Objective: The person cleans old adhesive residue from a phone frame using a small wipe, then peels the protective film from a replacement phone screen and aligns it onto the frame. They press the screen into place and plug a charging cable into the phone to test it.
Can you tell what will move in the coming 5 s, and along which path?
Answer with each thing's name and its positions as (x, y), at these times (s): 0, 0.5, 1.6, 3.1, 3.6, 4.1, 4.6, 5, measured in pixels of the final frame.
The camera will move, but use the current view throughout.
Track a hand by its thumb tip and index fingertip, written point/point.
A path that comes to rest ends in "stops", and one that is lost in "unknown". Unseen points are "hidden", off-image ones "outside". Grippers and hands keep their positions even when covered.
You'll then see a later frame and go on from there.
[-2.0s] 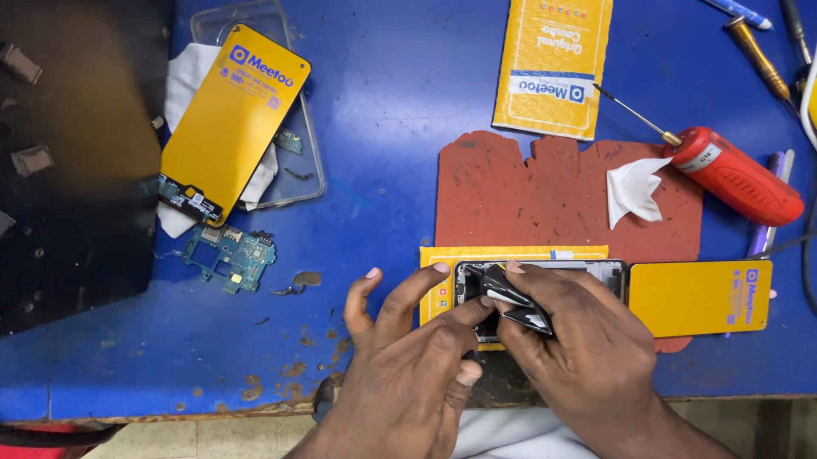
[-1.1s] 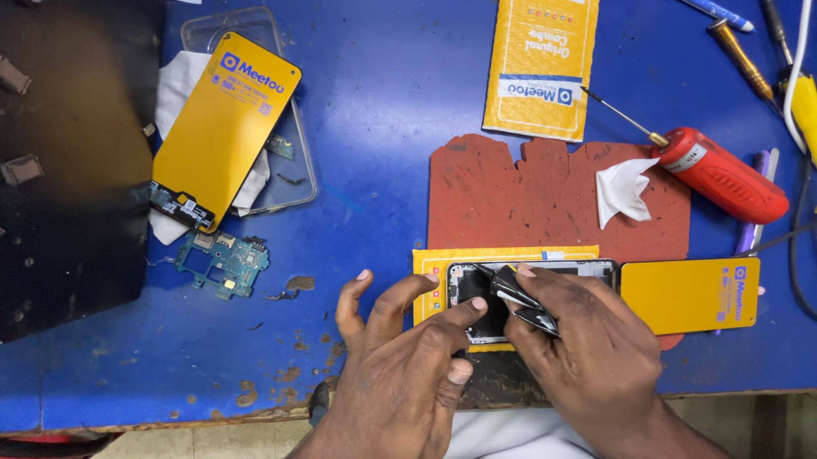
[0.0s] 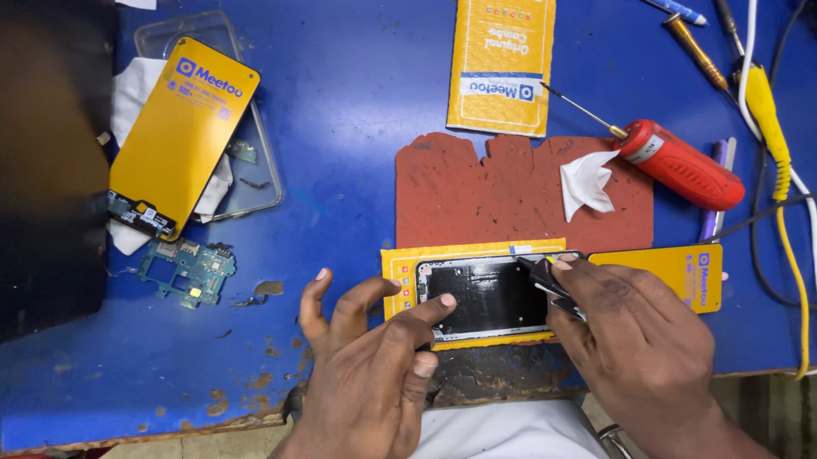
black glue tube: (557, 284) (590, 280) (620, 273) (788, 294) outside (677, 307) (643, 314) (643, 316)
replacement phone screen with yellow back: (664, 275) (664, 275) (664, 275) (724, 291) (793, 291) (617, 328) (578, 319) (579, 317)
phone frame: (498, 298) (499, 296) (499, 294) (447, 287) stops
left hand: (426, 350)/(433, 318) (424, 347)/(433, 315) (425, 349)/(438, 306) (621, 326)/(647, 267) (652, 334)/(712, 234) (592, 367)/(566, 242) (562, 361)/(546, 248) (560, 362)/(543, 245)
right hand: (555, 303)/(567, 265) (594, 299)/(606, 263) (611, 291)/(637, 256) (770, 294)/(788, 285) outside (670, 314)/(707, 276) (614, 313)/(659, 278) (617, 313)/(656, 279)

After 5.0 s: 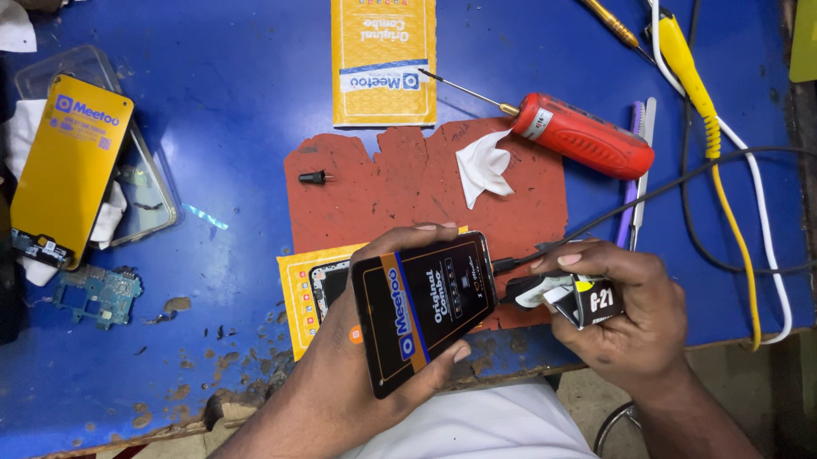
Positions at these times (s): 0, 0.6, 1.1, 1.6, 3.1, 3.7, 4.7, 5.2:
black glue tube: (568, 296) (567, 292) (568, 289) (566, 284) (567, 267) (565, 262) (564, 255) (561, 248)
right hand: (548, 295)/(575, 257) (549, 296)/(577, 255) (549, 294)/(579, 253) (550, 295)/(580, 252) (551, 284)/(584, 240) (549, 278)/(584, 236) (550, 268)/(586, 229) (549, 261)/(587, 224)

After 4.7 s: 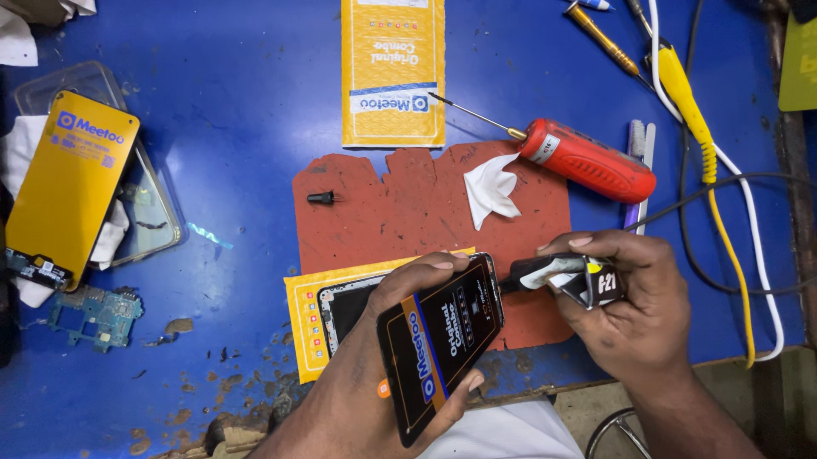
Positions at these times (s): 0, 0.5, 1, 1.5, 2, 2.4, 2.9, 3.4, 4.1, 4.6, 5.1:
black glue tube: (569, 275) (567, 269) (567, 265) (564, 260) (565, 253) (563, 251) (528, 157) (401, 96) stops
replacement phone screen with yellow back: (440, 343) (441, 344) (441, 344) (441, 343) (440, 343) (440, 344) (445, 336) (446, 332) (436, 329) (435, 330) (451, 328)
left hand: (472, 376)/(438, 267) (472, 379)/(440, 268) (475, 375)/(441, 270) (471, 378)/(443, 270) (471, 379)/(441, 271) (471, 379)/(440, 270) (474, 373)/(442, 267) (477, 375)/(440, 264) (468, 368)/(443, 260) (465, 370)/(440, 261) (484, 371)/(452, 259)
right hand: (554, 287)/(590, 249) (553, 280)/(591, 244) (553, 276)/(592, 237) (552, 271)/(593, 233) (554, 267)/(591, 229) (554, 264)/(590, 227) (522, 169)/(545, 98) (538, 257)/(506, 214) (544, 337)/(512, 291) (553, 364)/(544, 342) (523, 352)/(543, 304)

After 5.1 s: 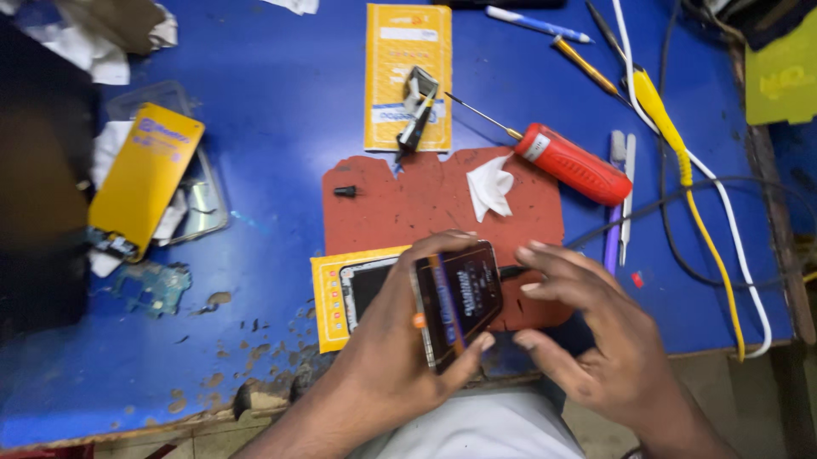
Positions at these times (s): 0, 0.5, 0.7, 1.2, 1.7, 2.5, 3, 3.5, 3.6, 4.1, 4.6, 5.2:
replacement phone screen with yellow back: (457, 302) (560, 264) (563, 273) (449, 313) (435, 301) (420, 297) (421, 298) (425, 293) stops
phone frame: (366, 288) (366, 288) (366, 288) (366, 288) (366, 288) (417, 294) (419, 294) (417, 287) (413, 287) stops
left hand: (487, 344)/(458, 240) (500, 344)/(467, 218) (472, 336)/(439, 218) (437, 387)/(403, 263) (405, 365)/(366, 262) (372, 355)/(346, 263) (371, 354)/(348, 268) (371, 346)/(354, 257) (370, 345)/(354, 254) (375, 340)/(351, 247) (377, 338)/(354, 242) (373, 340)/(359, 254)
right hand: (525, 339)/(541, 291) (532, 316)/(536, 232) (532, 322)/(533, 233) (482, 336)/(489, 268) (493, 332)/(495, 257) (486, 331)/(494, 252) (487, 332)/(495, 254) (491, 328)/(489, 264) (491, 329)/(489, 264) (497, 329)/(484, 289) (501, 333)/(485, 288) (478, 316)/(478, 273)

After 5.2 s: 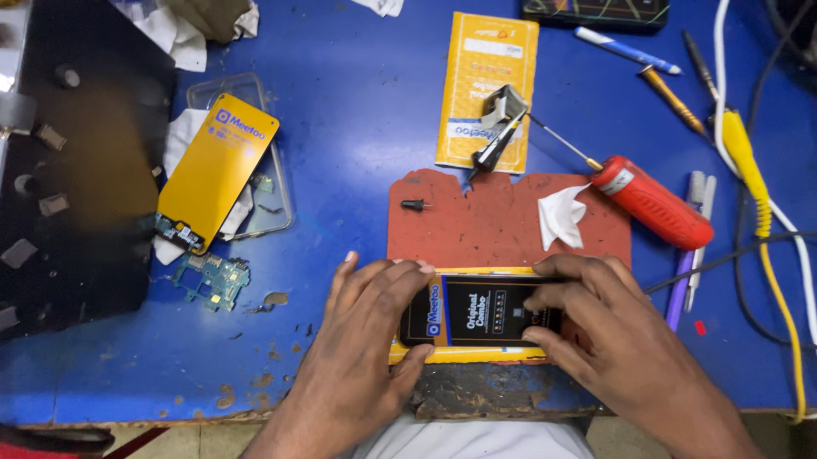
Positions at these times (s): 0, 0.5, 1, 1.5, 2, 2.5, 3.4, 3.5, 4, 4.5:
replacement phone screen with yellow back: (480, 311) (487, 321) (510, 293) (521, 292) (531, 309) (515, 308) (509, 309) (501, 304) (520, 267) (521, 263)
phone frame: (480, 314) (491, 315) (516, 287) (525, 287) (533, 311) (519, 308) (515, 309) (507, 304) (520, 273) (521, 269)
black charging cable: (762, 241) (786, 246) (786, 243) (775, 241) (781, 243) (801, 244) (792, 257) (788, 256) (772, 258) (768, 257)
left hand: (420, 355)/(421, 270) (429, 351)/(419, 272) (459, 291)/(457, 268) (476, 300)/(478, 272) (471, 319)/(481, 290) (464, 313)/(472, 290) (467, 280)/(467, 269) (467, 272)/(468, 251) (493, 249)/(492, 197) (501, 242)/(499, 191)
right hand: (528, 343)/(533, 299) (521, 325)/(522, 299) (551, 307)/(550, 278) (570, 305)/(570, 278) (575, 319)/(575, 288) (559, 323)/(559, 286) (542, 330)/(545, 262) (538, 326)/(539, 253) (551, 293)/(552, 238) (550, 287)/(545, 239)

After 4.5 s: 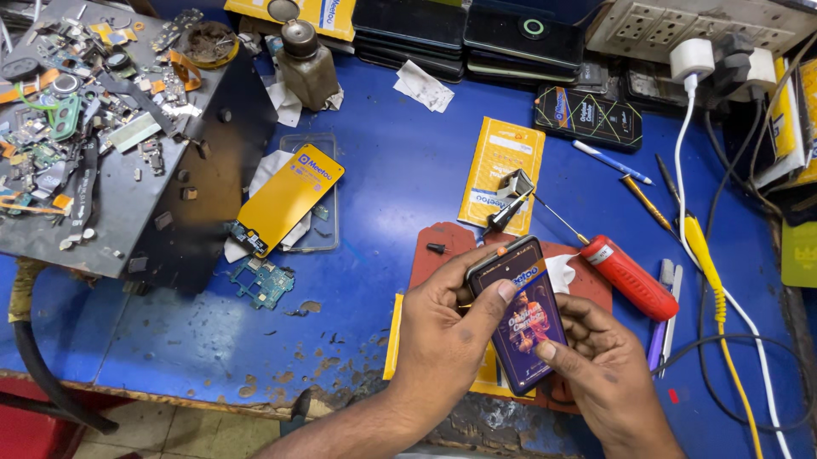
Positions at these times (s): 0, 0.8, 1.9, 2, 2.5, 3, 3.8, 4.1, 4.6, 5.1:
replacement phone screen with yellow back: (521, 316) (527, 327) (525, 328) (523, 325) (514, 324) (506, 345) (502, 364) (521, 353) (518, 359) (516, 363)
phone frame: (521, 316) (523, 327) (525, 328) (523, 325) (514, 324) (506, 333) (504, 353) (521, 351) (518, 359) (516, 363)
black charging cable: (724, 338) (723, 339) (739, 331) (738, 330) (732, 333) (732, 330) (751, 327) (751, 325) (714, 299) (708, 292)
left hand: (508, 286)/(509, 250) (523, 292)/(518, 247) (386, 272)/(396, 296) (383, 273)/(395, 309) (497, 324)/(488, 267) (484, 334)/(491, 310) (462, 391)/(468, 347) (493, 369)/(491, 353) (516, 368)/(504, 362) (520, 373)/(499, 373)
right hand: (544, 346)/(543, 305) (546, 350)/(543, 291) (557, 359)/(562, 299) (552, 358)/(559, 298) (537, 359)/(544, 306) (540, 368)/(542, 332) (552, 380)/(559, 360) (563, 374)/(585, 334) (559, 355)/(562, 324) (563, 350)/(556, 326)

